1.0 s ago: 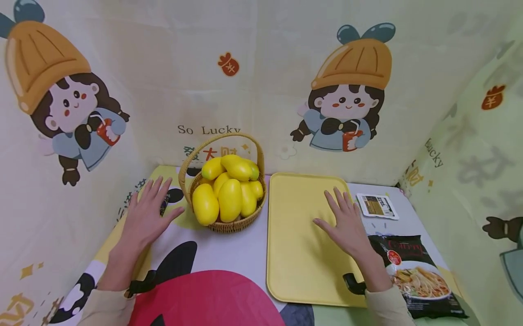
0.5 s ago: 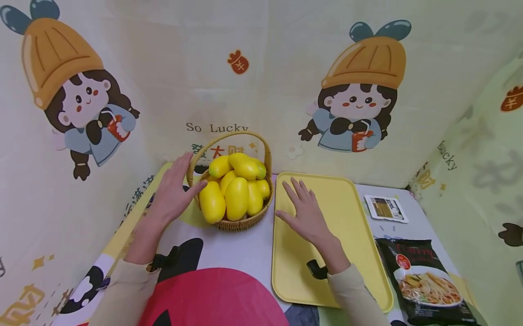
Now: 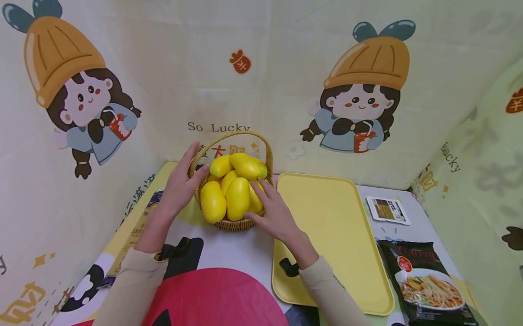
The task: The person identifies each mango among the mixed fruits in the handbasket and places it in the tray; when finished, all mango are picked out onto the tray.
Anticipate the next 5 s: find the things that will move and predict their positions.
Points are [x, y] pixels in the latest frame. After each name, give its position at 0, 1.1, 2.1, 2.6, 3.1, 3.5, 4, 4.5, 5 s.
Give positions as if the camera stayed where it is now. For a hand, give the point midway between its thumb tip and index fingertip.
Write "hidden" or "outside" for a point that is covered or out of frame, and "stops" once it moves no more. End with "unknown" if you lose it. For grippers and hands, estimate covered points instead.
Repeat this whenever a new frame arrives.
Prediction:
yellow mango: [238, 198] [238, 193] [291, 186] [288, 188] [286, 183] stops
right hand: [246, 199] [236, 192] [292, 185] [289, 183] [288, 178] [289, 179] [292, 179] [291, 176] [268, 191]

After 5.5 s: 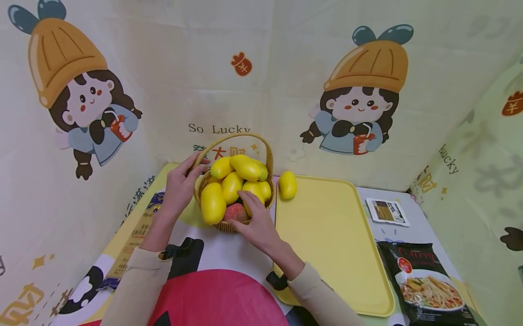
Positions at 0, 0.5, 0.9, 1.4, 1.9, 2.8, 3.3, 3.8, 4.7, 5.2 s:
yellow mango: [212, 204] [211, 203] [211, 203] [214, 203] [226, 200] [270, 184] [298, 184] [310, 191] stops
right hand: [231, 208] [204, 213] [204, 210] [210, 208] [223, 206] [269, 190] [296, 187] [309, 194] [305, 191] [301, 185]

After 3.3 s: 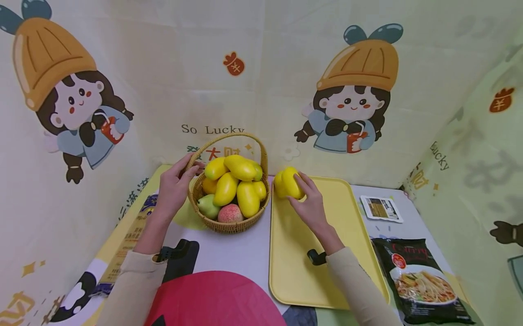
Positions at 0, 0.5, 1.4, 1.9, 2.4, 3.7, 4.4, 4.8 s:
yellow mango: [293, 183] [304, 190] stops
yellow mango: [239, 168] [239, 168] [239, 168] [239, 168] [239, 168] [238, 167] [243, 169] [251, 171]
right hand: [291, 187] [304, 193] [300, 190] [295, 184] [274, 181] [238, 169] [243, 173] [253, 176]

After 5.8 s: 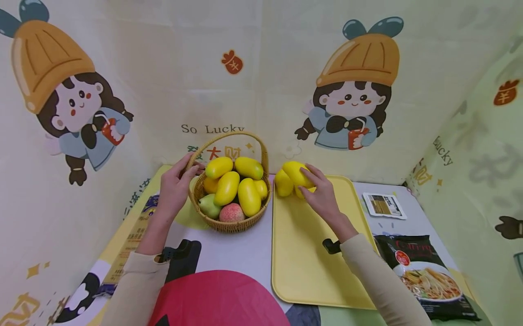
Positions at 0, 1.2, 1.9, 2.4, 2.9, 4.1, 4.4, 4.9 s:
yellow mango: [299, 175] [322, 185] stops
right hand: [300, 179] [325, 190] [326, 187] [321, 183] [296, 181] [242, 196] stops

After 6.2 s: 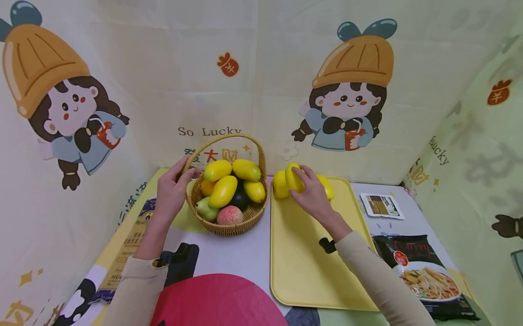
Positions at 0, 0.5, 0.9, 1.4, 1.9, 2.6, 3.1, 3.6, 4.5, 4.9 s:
yellow mango: [295, 178] [325, 177] [340, 181] [342, 187] stops
right hand: [291, 180] [323, 177] [341, 181] [342, 186] [346, 187] [343, 183] [312, 185] [280, 192] [243, 180] [240, 175]

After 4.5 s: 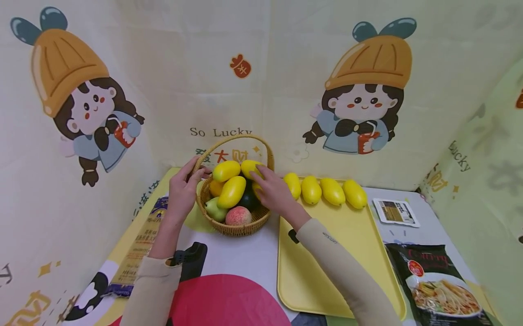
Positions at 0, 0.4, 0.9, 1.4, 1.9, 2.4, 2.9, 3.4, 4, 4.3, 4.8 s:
yellow mango with green tip: [253, 170] [253, 170] [251, 170] [252, 172] [262, 177] [282, 186] [295, 204] [295, 214] [292, 215] [291, 215] [287, 212]
right hand: [252, 182] [250, 176] [249, 173] [250, 176] [262, 182] [284, 191] [296, 208] [296, 219] [291, 219] [291, 218] [280, 206]

